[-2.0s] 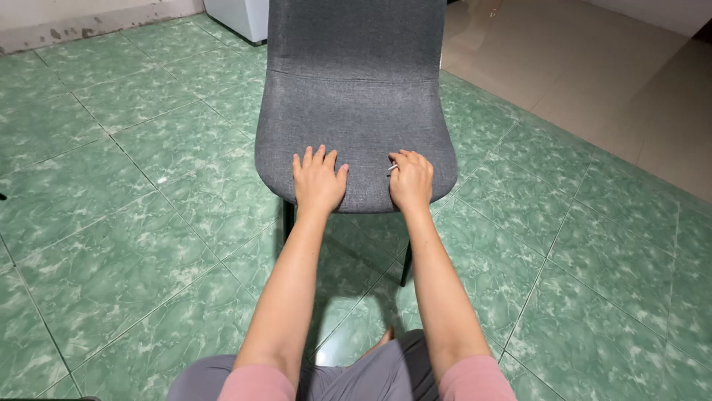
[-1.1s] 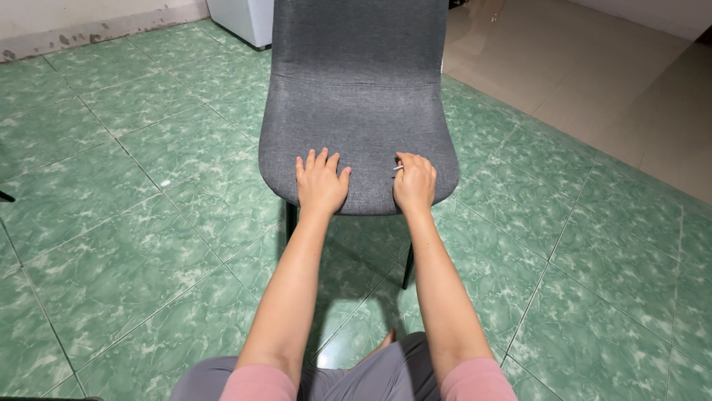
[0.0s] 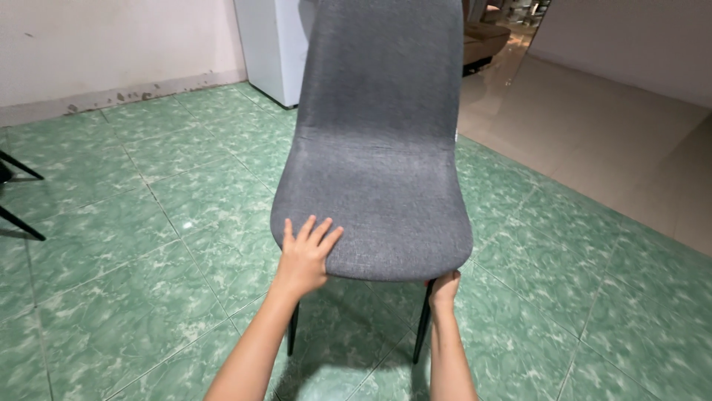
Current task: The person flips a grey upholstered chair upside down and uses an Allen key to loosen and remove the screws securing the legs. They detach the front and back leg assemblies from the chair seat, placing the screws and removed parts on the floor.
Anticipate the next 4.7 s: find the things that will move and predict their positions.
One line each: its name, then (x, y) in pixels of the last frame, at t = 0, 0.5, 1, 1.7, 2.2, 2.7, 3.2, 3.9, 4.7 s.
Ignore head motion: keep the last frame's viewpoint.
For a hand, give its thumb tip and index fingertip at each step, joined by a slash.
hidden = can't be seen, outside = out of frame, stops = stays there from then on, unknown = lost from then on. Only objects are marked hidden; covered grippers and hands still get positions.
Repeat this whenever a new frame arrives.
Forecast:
grey upholstered chair: (374, 173) (368, 175) (369, 168) (362, 172) (325, 201) (317, 230) (319, 239) (315, 244) (299, 260)
left hand: (320, 259)/(340, 227) (305, 252)/(319, 229) (305, 256)/(321, 227) (311, 287)/(314, 249) (317, 322)/(305, 289) (325, 347)/(312, 306) (322, 346)/(315, 303) (476, 342)/(465, 302) (451, 324)/(436, 311)
right hand: (449, 249)/(434, 259) (451, 248)/(434, 261) (460, 240)/(441, 254) (458, 234)/(444, 253) (387, 249)/(389, 253) (359, 271)/(370, 285) (341, 270)/(351, 279) (392, 330)/(369, 330) (437, 329)/(411, 301)

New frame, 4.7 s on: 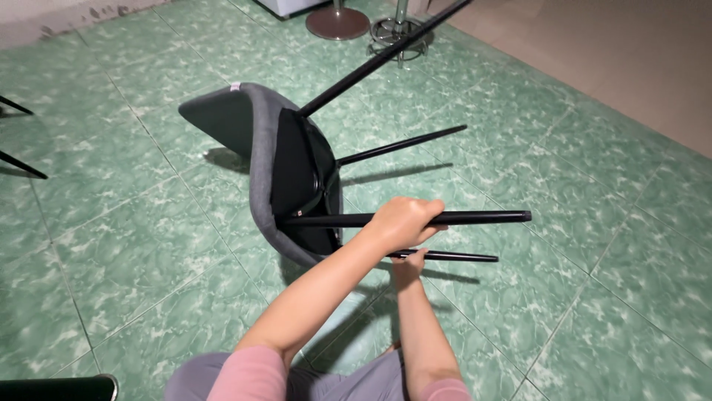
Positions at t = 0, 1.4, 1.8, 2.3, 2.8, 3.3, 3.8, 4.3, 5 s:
grey upholstered chair: (295, 173) (265, 188) (274, 185) (277, 181) (283, 175) (279, 171) stops
silver Allen key: hidden hidden hidden (325, 196) (336, 167) (321, 148) (317, 145) (322, 147) (315, 144)
left hand: (446, 227)/(431, 216) (239, 304)/(230, 296) (229, 305)/(242, 291) (273, 209)/(281, 202) (309, 208)/(295, 183) (311, 202)/(297, 176) stops
right hand: (437, 237)/(413, 213) (364, 247)/(369, 236) (328, 283)/(319, 285) (325, 190)/(323, 187) (334, 160)/(337, 159) (323, 148)/(324, 146) (317, 146)/(318, 145) (324, 147)/(325, 146) (317, 147)/(317, 147)

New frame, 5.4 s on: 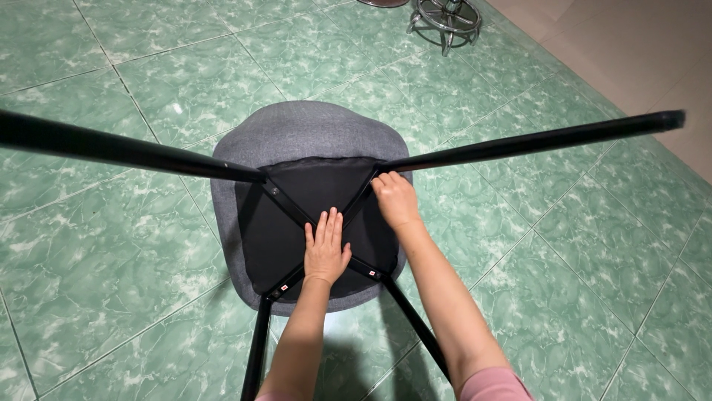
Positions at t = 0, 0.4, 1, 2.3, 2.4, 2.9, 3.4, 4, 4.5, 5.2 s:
silver Allen key: (374, 182) (373, 184) (364, 194) (377, 181) (376, 182) (374, 183) (371, 185) (360, 181) (360, 188) (356, 187)
left hand: (347, 246)/(338, 214) (347, 246)/(338, 213) (360, 200)/(360, 195) (349, 196)/(345, 190) (349, 206)/(346, 199) (353, 209)/(350, 200) (351, 209)/(350, 203) (340, 241)/(334, 219) stops

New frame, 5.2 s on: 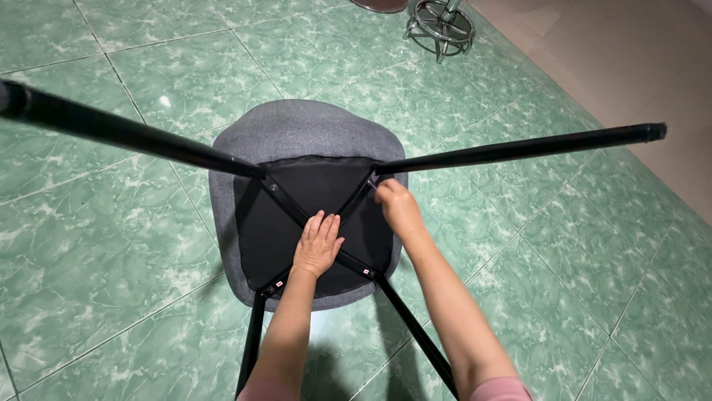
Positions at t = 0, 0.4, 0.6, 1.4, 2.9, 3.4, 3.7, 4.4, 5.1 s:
silver Allen key: (373, 186) (353, 222) (353, 222) (388, 269) (399, 245) (391, 188) (388, 175) (389, 178) (384, 192)
left hand: (343, 238)/(338, 216) (348, 230)/(342, 210) (354, 215)/(349, 197) (374, 259)/(376, 257) (388, 245)/(391, 239) (363, 208)/(360, 196) (351, 214)/(350, 202) (350, 214)/(351, 202) (377, 192)/(380, 200)
right hand: (385, 195)/(380, 196) (383, 187)/(380, 178) (372, 208)/(374, 198) (360, 293)/(357, 290) (390, 246)/(390, 239) (395, 187)/(395, 188) (387, 177)/(388, 180) (387, 182)/(388, 179) (388, 190)/(385, 182)

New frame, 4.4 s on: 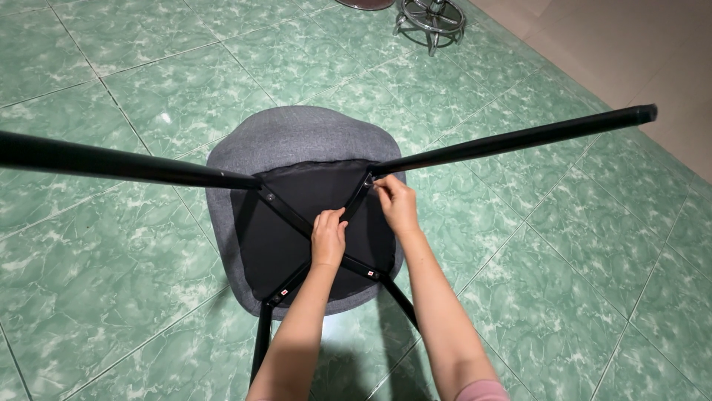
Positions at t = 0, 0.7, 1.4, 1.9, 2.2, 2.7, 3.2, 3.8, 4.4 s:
silver Allen key: (375, 184) (373, 198) (377, 196) (369, 191) stops
left hand: (344, 221)/(344, 209) (371, 197)/(374, 204) (378, 200)/(387, 201) (375, 187)/(379, 191) (379, 188)/(382, 192) (377, 190)/(382, 189) (378, 184)/(382, 189) stops
right hand: (379, 186)/(379, 183) (380, 194)/(377, 186) (382, 196)/(384, 192) (383, 194)/(383, 183) (384, 186)/(390, 196) (378, 187)/(382, 185) (379, 185)/(386, 184) (387, 189)/(394, 186) (382, 186)/(387, 187)

